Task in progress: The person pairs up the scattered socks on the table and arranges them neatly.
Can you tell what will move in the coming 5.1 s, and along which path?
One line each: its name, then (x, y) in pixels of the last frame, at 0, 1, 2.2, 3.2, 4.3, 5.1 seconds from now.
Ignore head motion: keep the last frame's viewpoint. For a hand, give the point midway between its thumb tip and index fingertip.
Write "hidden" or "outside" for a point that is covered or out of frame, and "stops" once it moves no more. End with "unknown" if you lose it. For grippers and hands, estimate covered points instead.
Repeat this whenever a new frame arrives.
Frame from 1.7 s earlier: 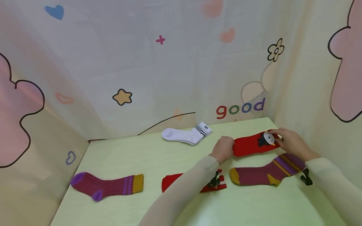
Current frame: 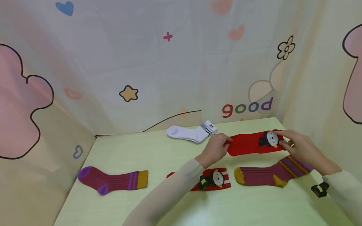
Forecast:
red sock with cartoon figure: (255, 143) (236, 151) (211, 171) (201, 188) (199, 199) (199, 201)
left hand: (230, 141) (210, 148) (188, 165) (178, 180) (175, 189) (175, 192)
right hand: (273, 138) (257, 147) (235, 165) (226, 180) (223, 189) (222, 193)

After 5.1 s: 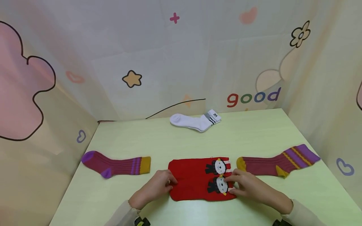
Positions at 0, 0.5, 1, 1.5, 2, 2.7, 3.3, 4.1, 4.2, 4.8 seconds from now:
red sock with cartoon figure: (201, 190) (201, 189) (201, 189) (201, 189) (201, 190) (201, 191) (201, 172) (199, 168) stops
left hand: (178, 180) (178, 180) (180, 178) (180, 180) (179, 183) (178, 184) (176, 167) (177, 161) stops
right hand: (224, 182) (224, 182) (224, 178) (221, 179) (223, 183) (224, 185) (224, 166) (221, 161) stops

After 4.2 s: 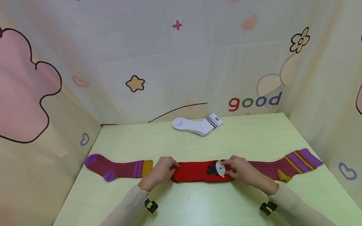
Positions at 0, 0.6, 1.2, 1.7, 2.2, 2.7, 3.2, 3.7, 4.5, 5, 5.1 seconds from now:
red sock with cartoon figure: (201, 171) (203, 172) (202, 171) (202, 171) (202, 169) (202, 156) (201, 145) (200, 143) stops
red sock with cartoon figure: hidden hidden (201, 180) (201, 181) (201, 177) (201, 163) (201, 152) (200, 149) (200, 149) hidden hidden
left hand: (179, 165) (181, 167) (189, 169) (190, 174) (191, 172) (191, 158) (191, 148) (191, 146) (192, 145) (174, 139) (169, 139)
right hand: (223, 165) (224, 166) (217, 169) (217, 175) (217, 171) (215, 157) (215, 147) (215, 144) (213, 144) (197, 142) (192, 142)

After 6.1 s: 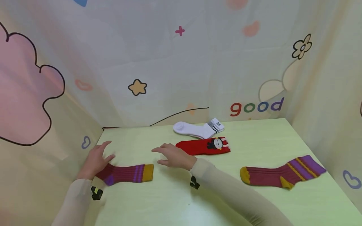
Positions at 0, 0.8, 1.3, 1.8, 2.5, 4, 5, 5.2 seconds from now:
maroon sock with yellow cuff and purple toe: (120, 174) (120, 174) (119, 174) (119, 175) (119, 175) (122, 176) (141, 172) (147, 172)
left hand: (120, 146) (108, 156) (109, 158) (109, 159) (107, 157) (97, 154) (109, 150) (114, 151)
right hand: (159, 154) (143, 165) (143, 170) (143, 171) (143, 171) (148, 167) (168, 157) (174, 156)

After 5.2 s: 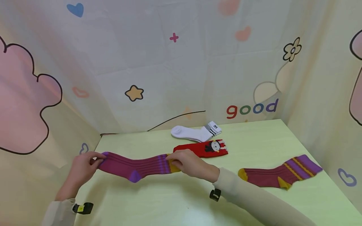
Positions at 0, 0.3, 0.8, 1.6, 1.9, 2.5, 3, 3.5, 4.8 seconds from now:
maroon sock with yellow cuff and purple toe: (139, 168) (149, 169) (168, 171) (193, 177) (198, 178) (198, 180) (200, 181) stops
left hand: (111, 156) (120, 158) (137, 161) (163, 169) (168, 171) (170, 173) (172, 173) stops
right hand: (172, 159) (181, 157) (199, 158) (223, 163) (227, 163) (227, 165) (228, 166) stops

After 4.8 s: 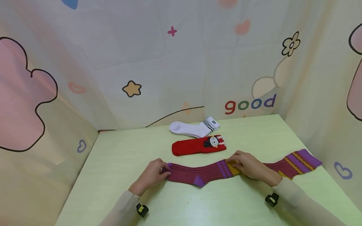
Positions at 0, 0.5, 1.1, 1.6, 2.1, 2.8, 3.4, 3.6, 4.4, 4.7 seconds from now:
maroon sock with yellow cuff and purple toe: (201, 175) (192, 177) stops
left hand: (173, 168) (186, 159) (221, 157) (234, 157) (244, 159) (250, 168) (249, 169) (249, 169) (251, 165) (257, 163)
right hand: (229, 160) (243, 147) (263, 145) (276, 146) (282, 149) (284, 153) (285, 154) (285, 154) (287, 157) (288, 156)

